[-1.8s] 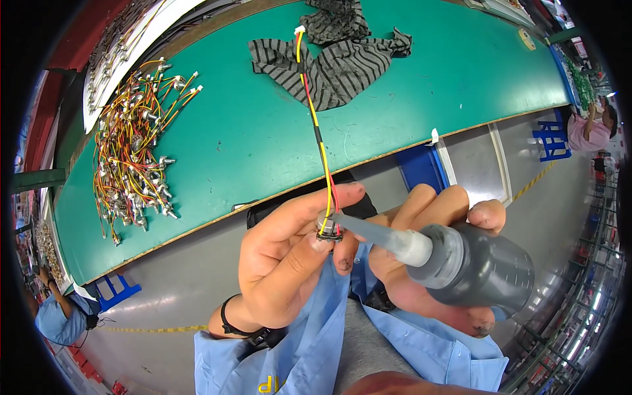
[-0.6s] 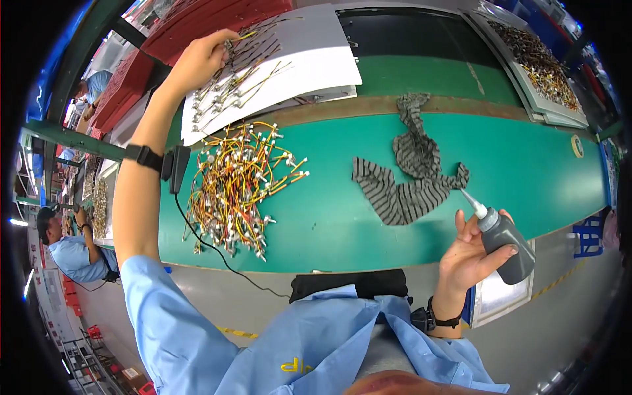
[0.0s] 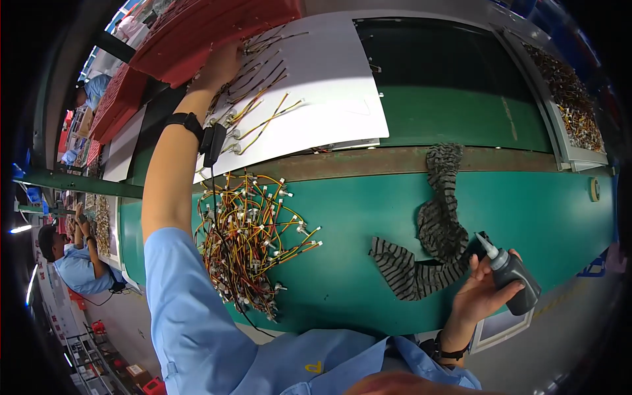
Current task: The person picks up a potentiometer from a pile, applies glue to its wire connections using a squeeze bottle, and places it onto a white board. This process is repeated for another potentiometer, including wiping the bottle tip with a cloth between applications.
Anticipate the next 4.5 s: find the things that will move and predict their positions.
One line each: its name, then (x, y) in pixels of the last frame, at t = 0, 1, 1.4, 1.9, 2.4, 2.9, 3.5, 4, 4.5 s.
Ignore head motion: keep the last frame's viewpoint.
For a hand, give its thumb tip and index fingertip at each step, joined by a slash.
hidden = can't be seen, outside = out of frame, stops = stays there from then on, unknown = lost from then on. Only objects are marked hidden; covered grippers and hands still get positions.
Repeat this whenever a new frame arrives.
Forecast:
dark squeeze glue bottle: (513, 280) (487, 343) (473, 351) (468, 343) (465, 346) (473, 329) (463, 330) (429, 387) (426, 362)
potentiometer with colored wires: hidden (301, 233) (303, 226) (340, 248) (351, 294) (364, 349) (373, 312) (384, 348) (379, 348)
left hand: (238, 54)/(242, 46) (270, 245)/(272, 240) (292, 219)/(299, 211) (295, 252)/(293, 244) (343, 225)/(330, 215) (360, 345)/(367, 333) (373, 318)/(381, 307) (380, 349)/(384, 344) (375, 344)/(376, 345)
right hand: (524, 284)/(512, 248) (500, 352)/(491, 313) (486, 360)/(477, 324) (483, 351)/(469, 320) (478, 352)/(462, 322) (497, 337)/(469, 323) (491, 337)/(451, 326) outside/(438, 340) (441, 368)/(413, 354)

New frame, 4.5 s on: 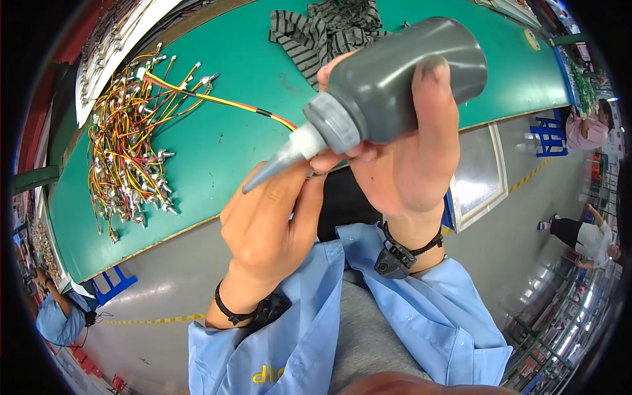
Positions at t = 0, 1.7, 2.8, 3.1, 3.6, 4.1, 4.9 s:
dark squeeze glue bottle: (395, 84) (469, 201) (467, 199) (466, 198) (467, 197) (469, 198) (466, 124)
potentiometer with colored wires: (312, 170) (332, 200) (329, 201) (323, 201) (322, 204) (323, 207) (169, 17)
left hand: (305, 171)/(299, 154) (297, 195)/(303, 171) (322, 196)/(314, 168) (324, 201)/(315, 169) (319, 209)/(312, 173) (318, 214)/(315, 174) (155, 39)/outside
right hand: (434, 80)/(356, 84) (502, 261)/(470, 155) (500, 258)/(467, 154) (504, 253)/(461, 157) (501, 255)/(457, 159) (506, 248)/(457, 159) (491, 127)/(446, 91)

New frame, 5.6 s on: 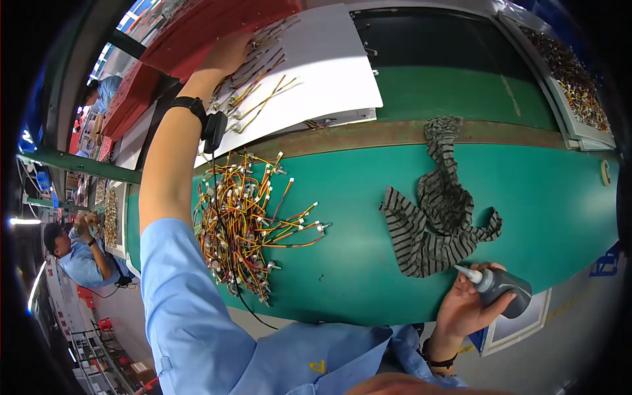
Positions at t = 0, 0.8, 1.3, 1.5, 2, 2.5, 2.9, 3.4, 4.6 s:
dark squeeze glue bottle: (502, 290) (505, 285) (493, 311) (468, 312) (467, 334) (446, 345) (429, 358) (458, 370) (453, 317)
potentiometer with colored wires: (321, 228) (321, 228) (351, 269) (378, 321) (406, 347) (382, 336) (381, 329) (364, 337) (378, 340)
left hand: (247, 43)/(253, 35) (260, 171)/(264, 158) (339, 270)/(337, 267) (365, 321)/(364, 320) (391, 335)/(387, 332) (383, 337)/(381, 330) (379, 332)/(382, 325) (365, 336)/(366, 331) (378, 340)/(381, 335)
right hand: (515, 293)/(496, 263) (523, 288)/(501, 261) (509, 311)/(486, 287) (489, 317)/(460, 283) (495, 338)/(455, 321) (473, 359)/(446, 318) (432, 380)/(413, 315) (474, 394)/(463, 336) (487, 319)/(436, 317)

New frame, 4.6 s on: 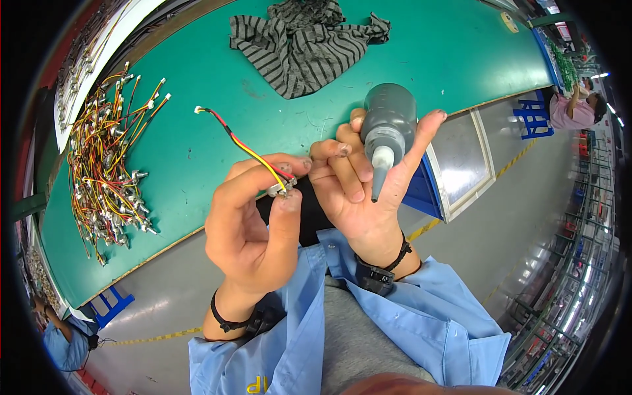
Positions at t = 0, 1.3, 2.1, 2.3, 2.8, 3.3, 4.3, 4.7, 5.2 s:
dark squeeze glue bottle: (388, 123) (463, 224) (464, 226) (466, 226) (465, 230) (462, 252) stops
potentiometer with colored wires: (282, 188) (317, 237) (316, 237) (311, 237) (309, 234) (307, 235) (306, 232) (305, 232) (302, 238)
left hand: (287, 194)/(280, 171) (302, 238)/(281, 228) (304, 237)/(284, 223) (307, 236)/(284, 220) (315, 231)/(294, 209) (313, 232)/(293, 212) (312, 248)/(301, 207) (307, 250)/(306, 206) (301, 253)/(309, 208)
right hand: (440, 120)/(359, 122) (496, 285)/(459, 182) (493, 282)/(459, 186) (493, 283)/(460, 187) (488, 286)/(460, 189) (465, 316)/(464, 210) (467, 311)/(460, 204) (466, 310)/(464, 206) (466, 312)/(471, 205)

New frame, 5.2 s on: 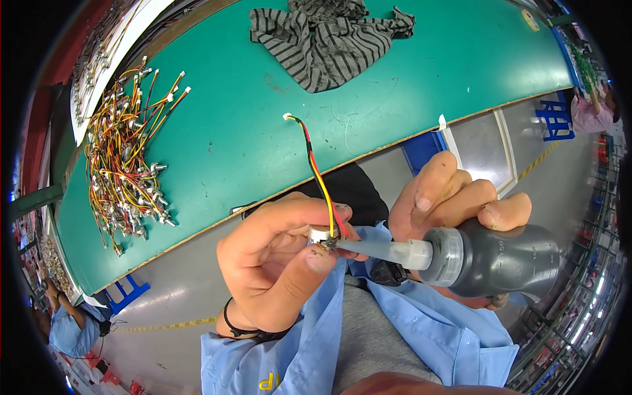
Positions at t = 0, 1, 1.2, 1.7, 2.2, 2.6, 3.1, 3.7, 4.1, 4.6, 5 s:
dark squeeze glue bottle: (486, 258) (487, 261) (488, 261) (487, 260) (485, 259) (485, 259) (489, 250) (498, 158) (475, 116) (471, 82) (472, 80)
potentiometer with colored wires: (324, 238) (319, 244) (320, 244) (325, 242) (325, 243) (326, 242) (327, 242) (307, 228) (79, 77) hidden (113, 14)
left hand: (322, 254)/(333, 208) (310, 266)/(330, 208) (312, 266)/(329, 206) (318, 256)/(337, 191) (313, 266)/(345, 200) (315, 254)/(345, 193) (306, 256)/(353, 199) (288, 246)/(326, 178) (69, 106)/(90, 42) unknown
right hand: (484, 323)/(499, 214) (467, 323)/(492, 215) (468, 324)/(494, 216) (470, 321)/(492, 216) (471, 323)/(490, 217) (473, 323)/(490, 216) (492, 311)/(494, 206) (538, 193)/(484, 129) (525, 154)/(457, 90) (516, 105)/(450, 59) (511, 94)/(450, 60)

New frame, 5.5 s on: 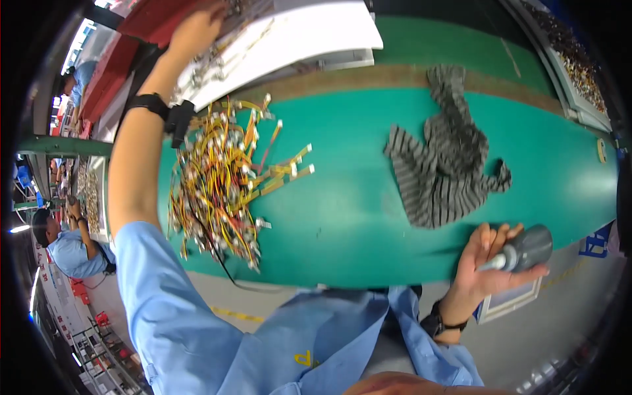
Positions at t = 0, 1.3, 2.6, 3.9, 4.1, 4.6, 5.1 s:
dark squeeze glue bottle: (524, 250) (478, 261) (508, 294) (479, 268) (478, 267) (491, 292) (497, 268)
potentiometer with colored wires: hidden hidden (395, 251) (390, 198) (368, 223) (407, 316) (407, 328)
gray striped cloth: (439, 193) (439, 193) (435, 247) (442, 171) (420, 185) stops
left hand: (221, 18)/(223, 11) (169, 129)/(172, 126) (416, 250)/(387, 248) (422, 193)/(409, 196) (375, 202)/(379, 201) (407, 293)/(418, 294) (401, 326)/(414, 318)
right hand: (545, 271)/(520, 224) (509, 259)/(467, 263) (518, 317)/(509, 260) (503, 257)/(466, 270) (503, 258)/(465, 257) (529, 290)/(482, 290) (532, 264)/(486, 274)

